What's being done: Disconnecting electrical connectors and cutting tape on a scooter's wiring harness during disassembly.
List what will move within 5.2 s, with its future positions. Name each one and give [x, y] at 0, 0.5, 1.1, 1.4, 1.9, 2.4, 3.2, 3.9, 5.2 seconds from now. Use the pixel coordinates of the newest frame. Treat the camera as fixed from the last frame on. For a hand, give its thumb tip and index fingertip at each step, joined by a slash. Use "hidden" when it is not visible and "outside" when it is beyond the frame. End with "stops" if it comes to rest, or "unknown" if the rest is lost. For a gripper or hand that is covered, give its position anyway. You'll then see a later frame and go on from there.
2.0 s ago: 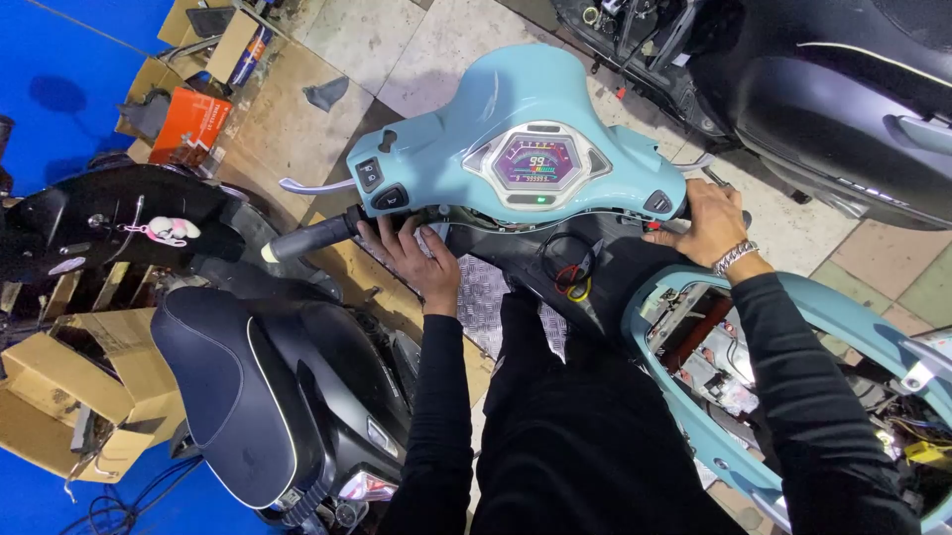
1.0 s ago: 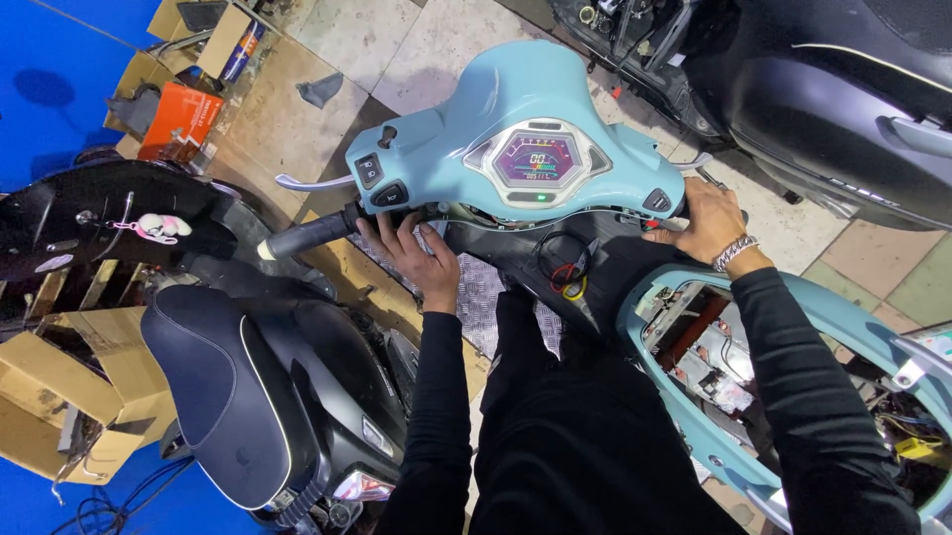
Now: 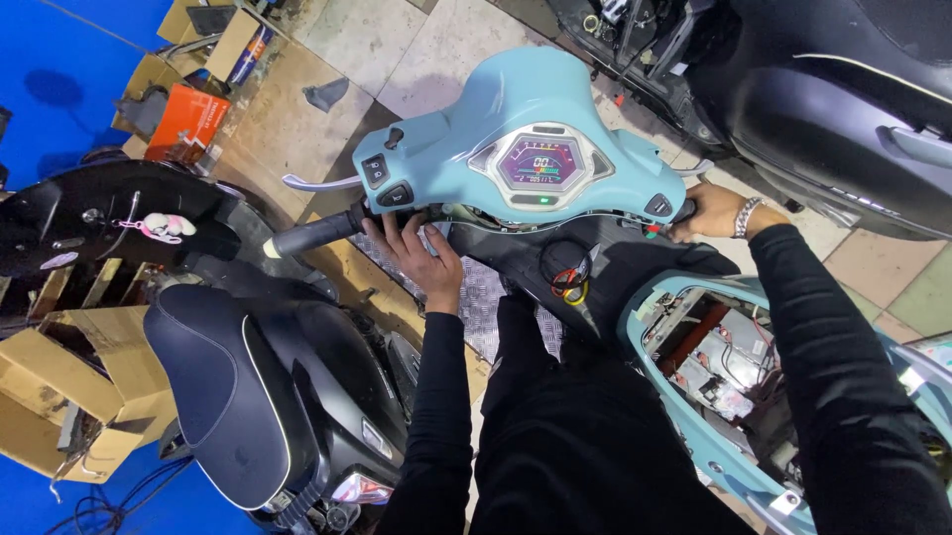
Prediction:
yellow terminal block with wires: [918, 457] [918, 457] [918, 457] [918, 457] [918, 457] [918, 457] [918, 457] [899, 459] [915, 466]
left hand: [428, 226]/[423, 216] [423, 228]/[421, 215] [432, 224]/[420, 213] [560, 302]/[549, 288] [643, 368]/[644, 361] [652, 415]/[647, 406] [901, 471]/[892, 438] [861, 448]/[878, 435] [900, 449]/[871, 427]
right hand: [672, 234]/[674, 220] [675, 225]/[685, 198] [669, 229]/[693, 195] [636, 331]/[646, 327] [705, 495]/[664, 431] [747, 519]/[756, 514] outside outside [932, 495]/outside

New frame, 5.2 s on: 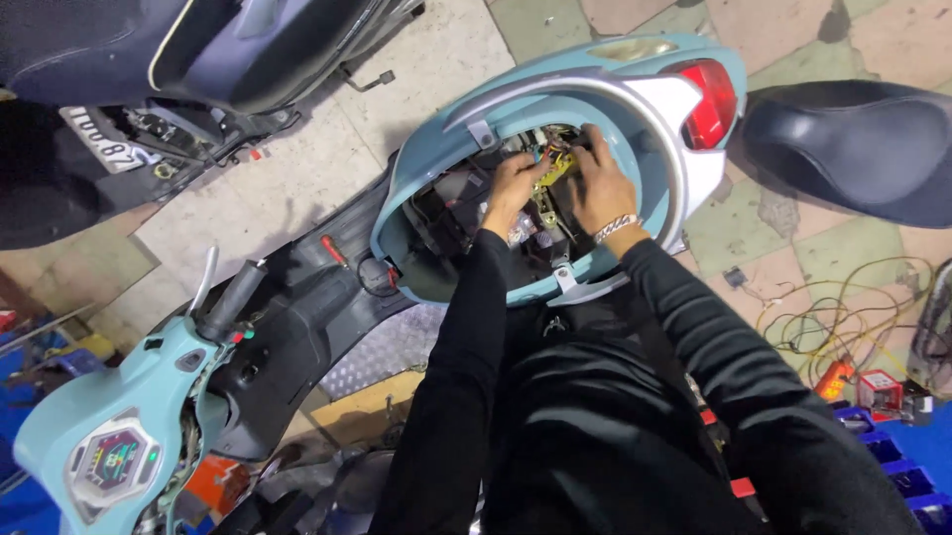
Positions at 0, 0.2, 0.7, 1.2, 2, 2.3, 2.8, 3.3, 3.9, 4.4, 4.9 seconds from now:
yellow terminal block with wires: [556, 169] [558, 167] [573, 163] [575, 162] [571, 158] [572, 156] [570, 163] [567, 165] [561, 169] stops
left hand: [551, 158]/[539, 157] [550, 163]/[543, 149] [558, 163]/[555, 158] [556, 165]/[554, 169] [566, 169]/[559, 151] [574, 161]/[558, 156] [562, 145]/[551, 158] [560, 151]/[548, 157] [553, 161]/[542, 159] [549, 156]/[541, 154] [539, 148]/[538, 149]
right hand: [570, 184]/[574, 148] [574, 174]/[577, 152] [575, 170]/[590, 157] [575, 168]/[588, 159] [586, 162]/[586, 139] [589, 154]/[597, 154] [591, 227]/[581, 184] [568, 177]/[580, 149] [567, 163]/[567, 164] stops

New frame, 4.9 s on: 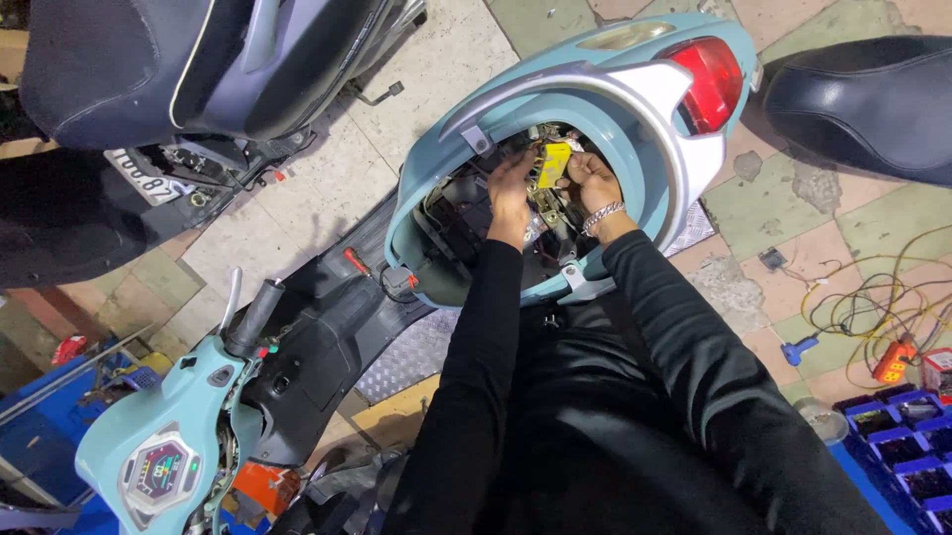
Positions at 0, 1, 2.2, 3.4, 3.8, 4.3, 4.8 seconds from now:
black throttle grip: [259, 314] [256, 313] [249, 327] [247, 315] [265, 291] [253, 310] [247, 319]
left hand: [535, 148]/[535, 149] [258, 290]/[276, 294] [238, 305]/[253, 306] [254, 363]/[255, 320] [274, 340]/[273, 301] [259, 347]/[257, 321] [233, 316]/[242, 318]
right hand: [568, 157]/[570, 163] [380, 344]/[383, 337] [395, 346]/[393, 334] [403, 346]/[401, 330] [404, 347]/[402, 332] [430, 331]/[429, 318] [429, 327]/[427, 315]

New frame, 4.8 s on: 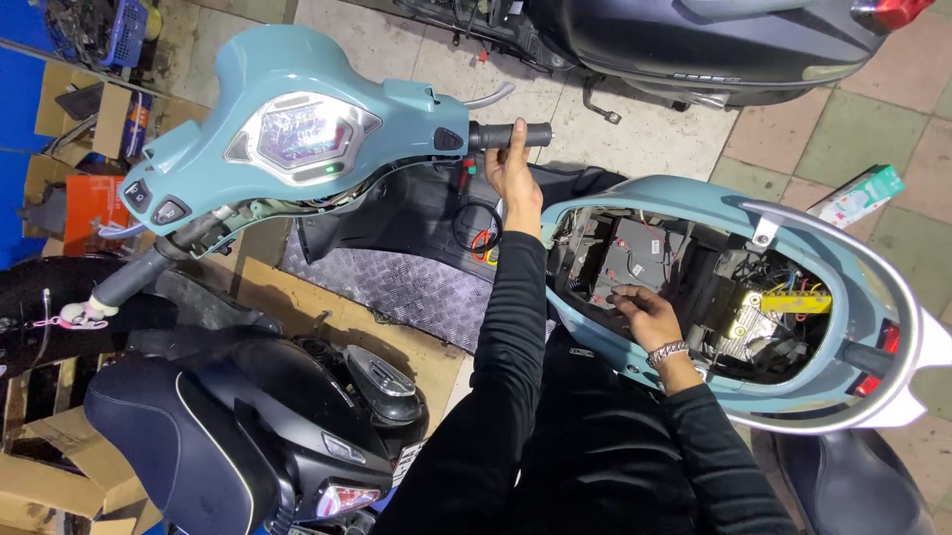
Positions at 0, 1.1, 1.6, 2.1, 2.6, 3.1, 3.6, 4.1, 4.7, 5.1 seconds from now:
left hand: [522, 122]/[505, 128] [464, 173]/[494, 143] [472, 173]/[504, 144] [533, 125]/[519, 126] [535, 130]/[519, 124] [534, 141]/[520, 129] [531, 134]/[513, 126] [529, 140]/[515, 128] [562, 175]/[560, 165] [576, 253]/[581, 253]

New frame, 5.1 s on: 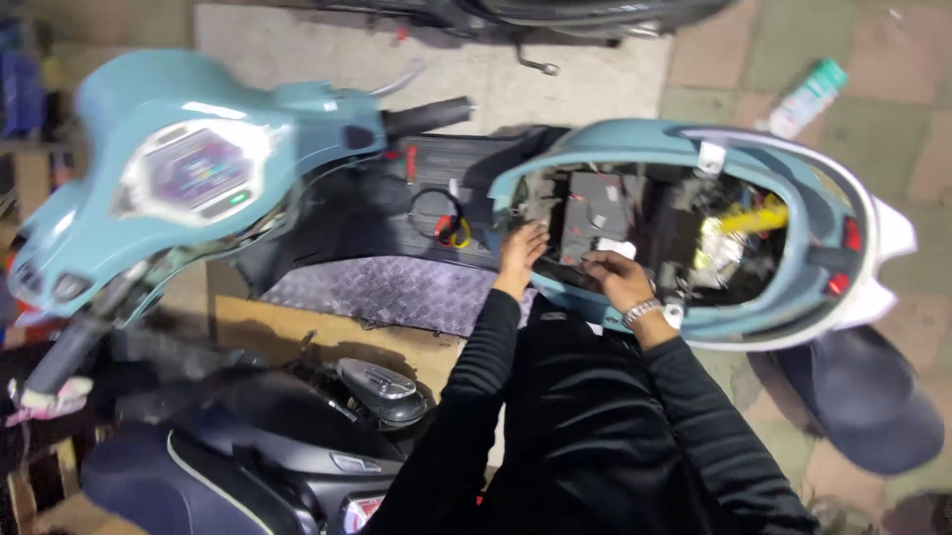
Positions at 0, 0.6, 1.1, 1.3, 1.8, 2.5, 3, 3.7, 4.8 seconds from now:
left hand: [533, 219]/[539, 218] [581, 218]/[584, 216] [586, 224]/[590, 224] [586, 214]/[588, 213] [551, 238]/[557, 236] [502, 266]/[510, 260] [536, 323]/[541, 317] [519, 347]/[524, 339] [504, 349]/[510, 340]
right hand: [586, 264]/[585, 255] [626, 285]/[625, 278] [635, 286]/[634, 280] [623, 281]/[622, 276] [599, 291]/[598, 285] [574, 312]/[574, 305] [577, 357]/[574, 348] [559, 376]/[554, 366] [542, 365]/[537, 355]

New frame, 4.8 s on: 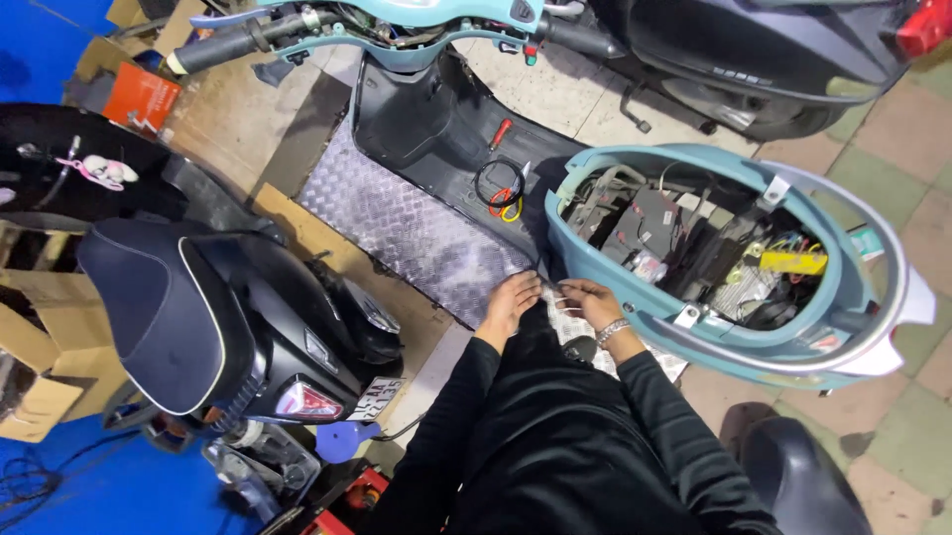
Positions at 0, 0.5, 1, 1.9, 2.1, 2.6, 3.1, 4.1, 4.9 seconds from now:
red and yellow handled scissors: [509, 199] [509, 199] [509, 199] [514, 212] [515, 232] [379, 261] [246, 107] outside outside
left hand: [530, 273]/[536, 272] [437, 241]/[446, 242] [385, 205]/[396, 206] [493, 191]/[491, 196] [487, 203]/[488, 210] [339, 209]/[346, 214] [186, 28]/[198, 37] outside outside
right hand: [563, 288]/[560, 283] [461, 262]/[465, 259] [428, 261]/[437, 258] [499, 217]/[515, 223] [507, 237]/[517, 246] [361, 267]/[376, 255] [213, 93]/[220, 94] outside outside

